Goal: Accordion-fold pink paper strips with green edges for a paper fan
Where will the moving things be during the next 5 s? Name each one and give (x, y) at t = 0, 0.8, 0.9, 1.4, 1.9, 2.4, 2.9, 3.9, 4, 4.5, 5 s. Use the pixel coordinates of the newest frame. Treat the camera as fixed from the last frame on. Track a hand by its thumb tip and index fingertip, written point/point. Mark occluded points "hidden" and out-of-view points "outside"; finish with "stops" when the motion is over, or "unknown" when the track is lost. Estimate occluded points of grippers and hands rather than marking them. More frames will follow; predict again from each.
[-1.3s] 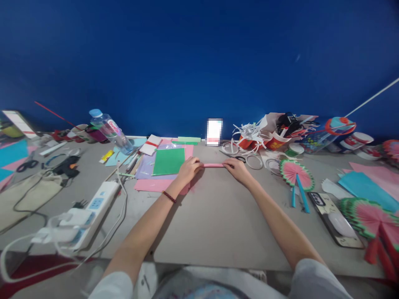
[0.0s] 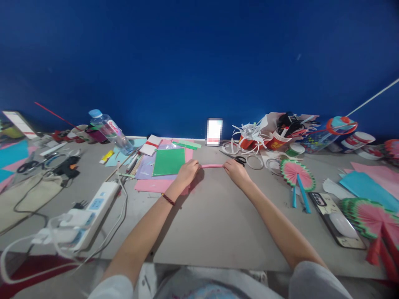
pleated pink paper with green edges: (212, 166) (213, 167) (212, 167) (212, 167) (212, 167) (213, 167) (215, 168) (217, 172) (218, 175) stops
left hand: (201, 168)/(200, 170) (205, 180)/(205, 168) (210, 181)/(206, 167) (212, 182)/(207, 168) (214, 181)/(210, 167) (208, 176)/(210, 167) (211, 171)/(208, 171) (220, 165)/(223, 168) (221, 168)/(225, 171) (219, 170)/(221, 179) (219, 171)/(222, 179)
right hand: (225, 167)/(224, 170) (225, 175)/(220, 168) (223, 175)/(220, 168) (218, 176)/(218, 167) (218, 175)/(217, 167) (221, 173)/(217, 168) (224, 167)/(221, 165) (222, 162)/(224, 157) (223, 163)/(225, 159) (221, 166)/(222, 163) (223, 168)/(221, 163)

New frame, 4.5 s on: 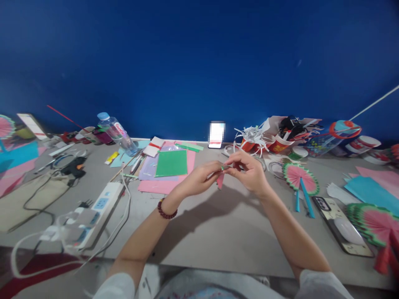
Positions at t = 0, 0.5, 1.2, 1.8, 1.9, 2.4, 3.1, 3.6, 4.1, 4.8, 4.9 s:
pleated pink paper with green edges: (221, 177) (220, 177) (222, 175) (222, 178) (222, 178) (218, 190) (219, 192) (221, 192) (222, 188) stops
left hand: (222, 172)/(223, 181) (222, 173)/(224, 181) (225, 171)/(224, 171) (225, 171)/(221, 178) (224, 172)/(221, 179) (227, 174)/(224, 184) (230, 175)/(228, 186) (233, 175)/(232, 187) (230, 173)/(236, 179) (231, 170)/(237, 182) (232, 170)/(237, 182)
right hand: (224, 168)/(225, 165) (225, 170)/(224, 165) (224, 168)/(227, 166) (225, 169)/(228, 168) (225, 169)/(228, 168) (225, 175)/(224, 170) (227, 172)/(229, 173) (230, 165)/(232, 169) (229, 162)/(233, 166) stops

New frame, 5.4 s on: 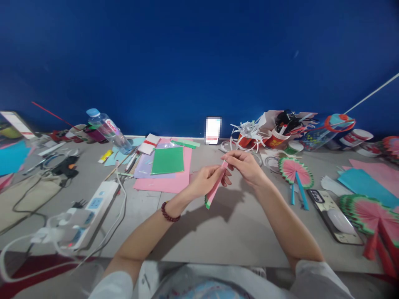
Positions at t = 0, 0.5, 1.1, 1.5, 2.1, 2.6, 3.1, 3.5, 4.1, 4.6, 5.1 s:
pleated pink paper with green edges: (216, 184) (224, 178) (222, 176) (223, 177) (220, 173) (226, 166) (226, 166) (226, 165) (229, 162) (229, 163) (232, 156)
left hand: (228, 166)/(232, 175) (232, 172)/(235, 178) (231, 170)/(232, 180) (231, 171)/(231, 181) (227, 165)/(229, 175) (230, 170)/(234, 173) (228, 171)/(229, 181) (229, 169)/(231, 176) (229, 170)/(229, 177) (228, 173)/(228, 178) (223, 167)/(220, 162)
right hand: (224, 157)/(223, 160) (231, 152)/(231, 156) (231, 151)/(229, 154) (231, 151)/(229, 154) (221, 161)/(218, 156) (227, 154)/(230, 159) (227, 155)/(230, 159) (226, 155)/(229, 159) (224, 158)/(227, 162) (224, 158)/(227, 162) (230, 151)/(230, 156)

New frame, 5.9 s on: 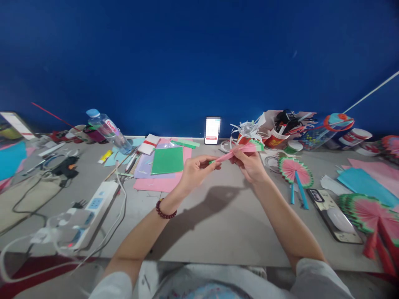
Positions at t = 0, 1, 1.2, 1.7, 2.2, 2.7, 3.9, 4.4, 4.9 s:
pleated pink paper with green edges: (232, 154) (227, 157) (227, 159) (226, 161) (226, 152) (222, 154) (216, 170) (215, 167) (215, 165)
left hand: (221, 163)/(220, 160) (219, 163)/(215, 164) (222, 168)/(222, 167) (218, 172)/(219, 166) (209, 159)/(213, 154) (207, 157)/(207, 156) (215, 176)/(220, 170) (222, 168)/(222, 168) (222, 166)/(222, 165)
right hand: (234, 149)/(233, 152) (222, 156)/(223, 157) (221, 159)/(224, 163) (238, 156)/(238, 155) (243, 149)/(245, 146) (237, 153)/(236, 151) (228, 161)/(224, 157) (220, 159)/(219, 156) (222, 157)/(221, 156)

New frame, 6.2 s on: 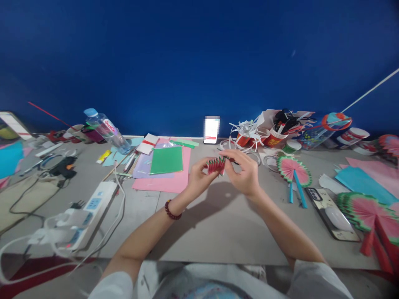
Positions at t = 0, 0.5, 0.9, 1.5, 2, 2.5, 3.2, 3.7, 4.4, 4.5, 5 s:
left hand: (220, 169)/(220, 167) (224, 166)/(220, 162) (216, 159)/(215, 157) (210, 155)/(208, 155) (212, 159)/(212, 156) (213, 165)/(216, 159) (216, 168)/(220, 165) (216, 171)/(224, 170) (218, 169)/(223, 168) (217, 168)/(222, 168) (221, 171)/(222, 168)
right hand: (229, 160)/(219, 156) (222, 159)/(222, 146) (217, 162)/(218, 145) (213, 169)/(211, 153) (213, 164)/(212, 157) (216, 169)/(212, 160) (214, 174)/(210, 163) (218, 178)/(212, 169) (218, 174)/(215, 169) stops

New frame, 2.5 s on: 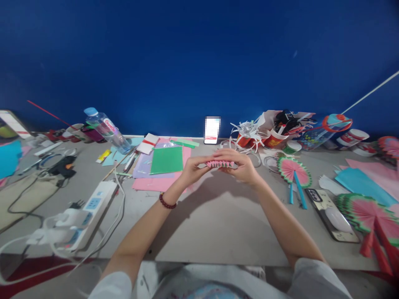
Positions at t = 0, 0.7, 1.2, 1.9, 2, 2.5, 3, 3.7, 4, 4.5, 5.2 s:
pleated pink paper with green edges: (219, 164) (219, 167) (223, 171) (220, 169) (220, 168) (221, 169) (221, 169) (214, 172) (213, 169) (214, 168) (220, 172)
left hand: (214, 165)/(218, 160) (217, 169)/(221, 165) (217, 171)/(225, 171) (219, 169)/(224, 168) (218, 169)/(224, 169) (222, 172)/(223, 169) (224, 173)/(221, 169) (220, 163)/(220, 162) (216, 159)/(216, 159) (210, 155)/(214, 159) (213, 167)/(214, 160)
right hand: (217, 169)/(213, 161) (215, 174)/(211, 163) (220, 179)/(214, 170) (219, 175)/(217, 169) (219, 174)/(216, 169) (219, 173)/(217, 167) (220, 172)/(216, 167) (223, 156)/(223, 148) (219, 161)/(220, 153) (216, 163)/(215, 156) (225, 158)/(219, 153)

